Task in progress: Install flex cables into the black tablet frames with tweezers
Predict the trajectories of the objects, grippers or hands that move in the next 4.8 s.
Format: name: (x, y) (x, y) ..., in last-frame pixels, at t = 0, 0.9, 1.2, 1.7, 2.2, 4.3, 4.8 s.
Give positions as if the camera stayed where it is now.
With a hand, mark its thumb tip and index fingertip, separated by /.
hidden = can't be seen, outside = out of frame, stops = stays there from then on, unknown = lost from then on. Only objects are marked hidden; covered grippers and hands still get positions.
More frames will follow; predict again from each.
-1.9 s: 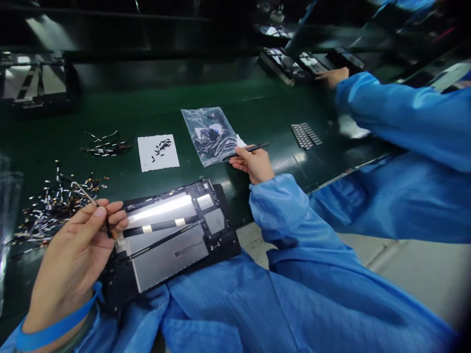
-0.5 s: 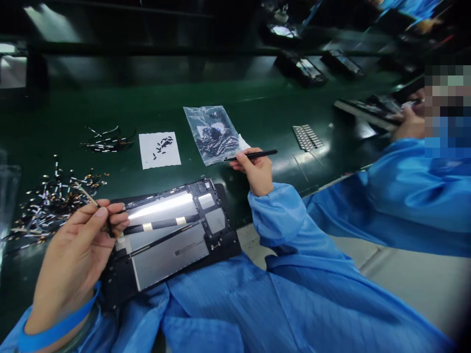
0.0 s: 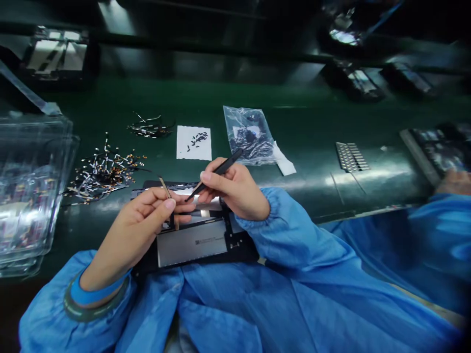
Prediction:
black tweezers: (216, 174) (216, 168) (215, 172) (175, 227) (216, 199) (223, 189) (207, 205)
thin black flex cable: (165, 187) (156, 180) (160, 182) (171, 183) (158, 193) hidden hidden
left hand: (186, 200)/(181, 200) (173, 195)/(168, 196) (175, 196)/(177, 197) (177, 203)/(180, 198) (169, 192)/(168, 200) (16, 318)/(8, 315) (118, 219)/(114, 203)
right hand: (197, 174)/(203, 179) (194, 169)/(205, 172) (196, 173)/(202, 177) (177, 202)/(173, 199) (205, 181)/(199, 189) (214, 189)/(200, 179) (210, 190)/(199, 188)

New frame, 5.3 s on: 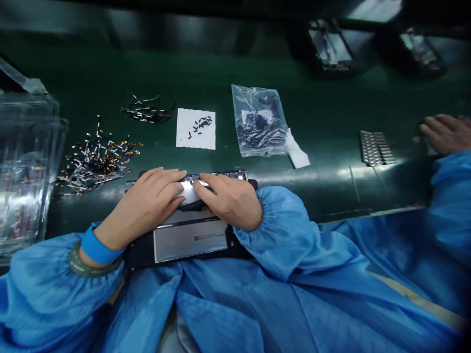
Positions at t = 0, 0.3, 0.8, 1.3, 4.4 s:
black tweezers: (193, 206) (197, 205) (215, 208) (213, 207) (340, 148)
black tablet frame: (191, 221) (191, 221) (191, 221) (191, 221) (221, 214)
left hand: (181, 199)/(187, 192) (177, 198)/(192, 193) (172, 194)/(195, 186) (173, 195)/(196, 186) (171, 167)/(178, 169)
right hand: (201, 188)/(197, 185) (207, 188)/(199, 186) (224, 190)/(213, 184) (222, 190)/(212, 184) (316, 148)/(274, 172)

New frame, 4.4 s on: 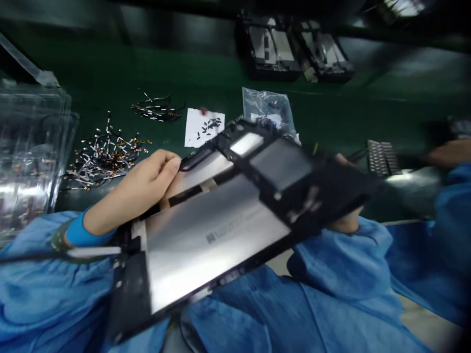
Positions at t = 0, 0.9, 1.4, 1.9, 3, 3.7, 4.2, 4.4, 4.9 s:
black tweezers: (355, 157) (230, 165) (230, 166) (231, 166) (222, 169) (214, 173) stops
black tablet frame: (228, 216) (195, 223) stops
left hand: (182, 167)/(186, 169) (191, 188)/(190, 177) (188, 192)/(191, 179) (186, 195)/(192, 180) (199, 202)/(198, 198) (197, 201)/(200, 200) (194, 199)/(194, 204) (194, 199)/(195, 201) (193, 199)/(196, 200)
right hand: (330, 155)/(284, 177) (204, 172)/(210, 167) (204, 174)/(209, 170) (203, 172)/(209, 171) (202, 175)/(210, 175) (203, 166)/(206, 177) stops

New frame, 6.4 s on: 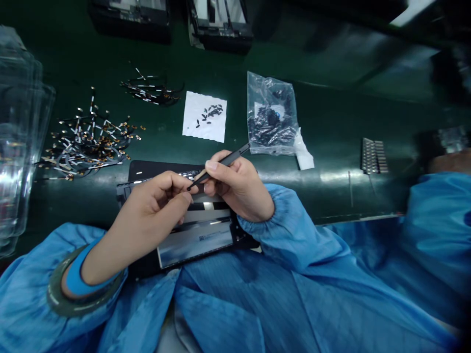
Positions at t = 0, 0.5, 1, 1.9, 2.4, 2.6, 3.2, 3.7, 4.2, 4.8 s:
black tweezers: (219, 167) (219, 167) (218, 167) (219, 168) (234, 151) (228, 155) (250, 152) (287, 164) (283, 187) (274, 203)
left hand: (193, 193)/(193, 197) (192, 195)/(194, 196) (191, 194)/(192, 198) (180, 192)/(188, 191) (180, 195)/(188, 180) (184, 195)/(188, 182) (191, 185)/(190, 183) (169, 185)/(193, 178) (169, 183)/(187, 166) (164, 186)/(188, 173)
right hand: (203, 160)/(207, 171) (203, 160)/(207, 171) (204, 161)/(206, 172) (204, 162)/(210, 173) (203, 152)/(212, 156) (196, 161)/(205, 162) (225, 145)/(230, 152) (261, 154)/(261, 160) (270, 184)/(266, 185) (251, 215)/(238, 196)

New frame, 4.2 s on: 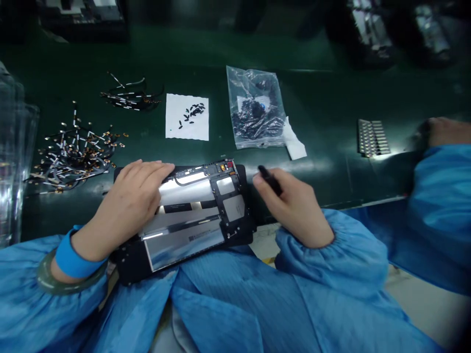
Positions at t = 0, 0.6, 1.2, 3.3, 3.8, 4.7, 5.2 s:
black tweezers: (269, 180) (260, 198) (257, 202) (303, 145) (304, 145) (185, 164) (198, 134)
black tablet frame: (185, 218) (186, 219) (186, 218) hidden (86, 3) stops
black tablet frame: (85, 13) (85, 13) (85, 13) hidden hidden (180, 218) (180, 218)
right hand: (255, 179)/(254, 180) (236, 212)/(227, 194) (236, 218)/(225, 195) (281, 140)/(283, 139) (285, 140)/(283, 142) (170, 157)/(178, 171) (168, 139)/(182, 145)

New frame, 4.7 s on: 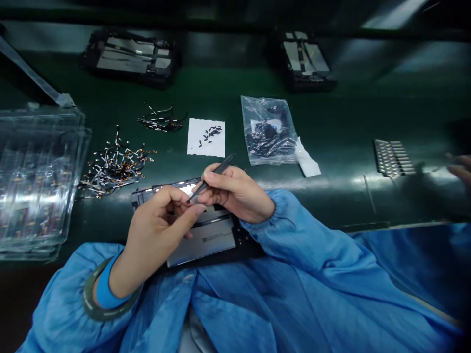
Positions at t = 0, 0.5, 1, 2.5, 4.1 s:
black tweezers: (211, 177) (221, 153) (216, 163) (216, 163) (196, 224)
thin black flex cable: hidden hidden hidden outside (157, 188)
left hand: (200, 207)/(190, 210) (169, 197)/(153, 179) (144, 197)/(130, 181) outside (165, 207)/(168, 219)
right hand: (201, 172)/(203, 183) (198, 157)/(206, 161) (193, 170)/(201, 171) (196, 166)/(204, 168) (187, 211)/(156, 209)

